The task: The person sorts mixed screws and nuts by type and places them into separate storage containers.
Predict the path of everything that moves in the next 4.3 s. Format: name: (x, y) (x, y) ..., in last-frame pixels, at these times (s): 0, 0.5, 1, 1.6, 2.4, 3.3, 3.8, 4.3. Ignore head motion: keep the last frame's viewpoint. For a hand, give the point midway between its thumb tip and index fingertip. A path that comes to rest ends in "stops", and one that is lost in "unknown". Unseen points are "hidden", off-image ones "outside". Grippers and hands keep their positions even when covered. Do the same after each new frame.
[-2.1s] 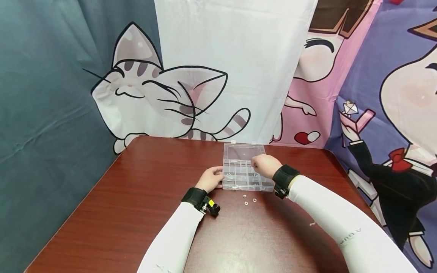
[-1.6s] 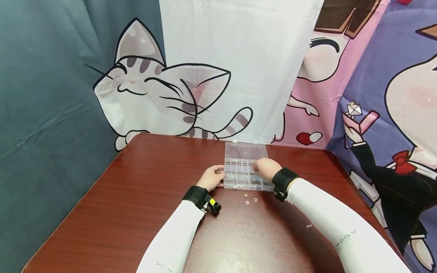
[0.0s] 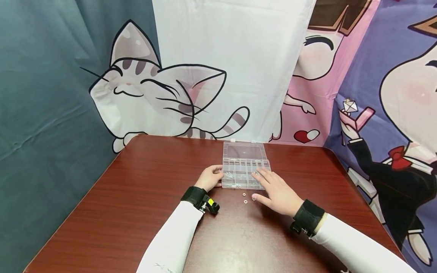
small silver washer: (254, 199) (254, 199) (254, 199) (255, 201) (260, 196) (267, 165) (266, 168) hidden
right hand: (247, 184) (252, 197) (250, 199) (252, 202) (254, 197) (261, 168) (261, 172) (261, 175)

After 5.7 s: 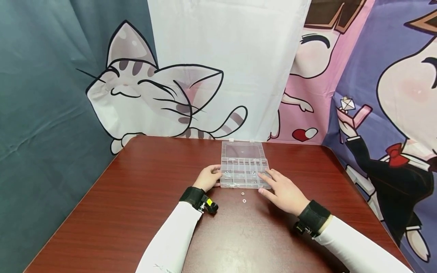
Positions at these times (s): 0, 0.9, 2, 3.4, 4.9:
small silver washer: (244, 201) (243, 201) (245, 201) (265, 167) hidden
right hand: (253, 183) (238, 202) (244, 203) (258, 170) (257, 181)

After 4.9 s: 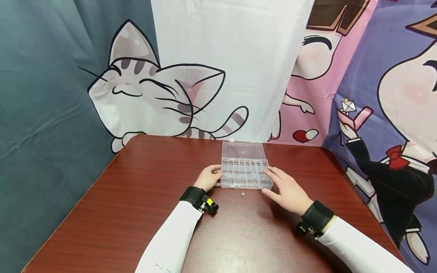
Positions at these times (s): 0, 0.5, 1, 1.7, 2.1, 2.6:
small silver nut: (243, 194) (243, 194) (243, 194) (242, 193) (241, 195) (244, 178)
right hand: (258, 181) (252, 188) (238, 196) (237, 196) (237, 196) (239, 181)

